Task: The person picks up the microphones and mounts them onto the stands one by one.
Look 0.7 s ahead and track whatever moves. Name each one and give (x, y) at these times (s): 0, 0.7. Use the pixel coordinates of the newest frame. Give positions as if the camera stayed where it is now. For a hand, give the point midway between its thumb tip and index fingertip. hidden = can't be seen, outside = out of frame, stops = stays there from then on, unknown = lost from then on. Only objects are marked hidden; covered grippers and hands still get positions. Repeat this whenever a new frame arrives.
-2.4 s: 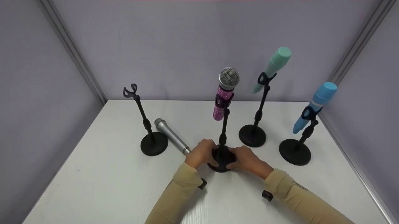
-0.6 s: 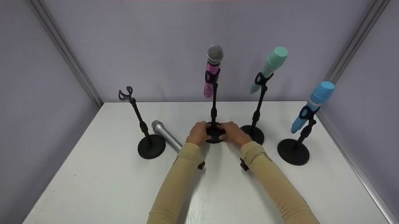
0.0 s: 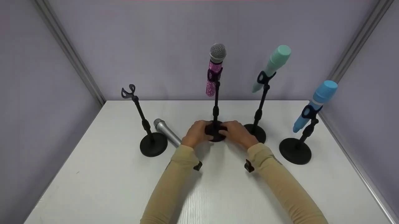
left hand: (212, 132) (182, 150)

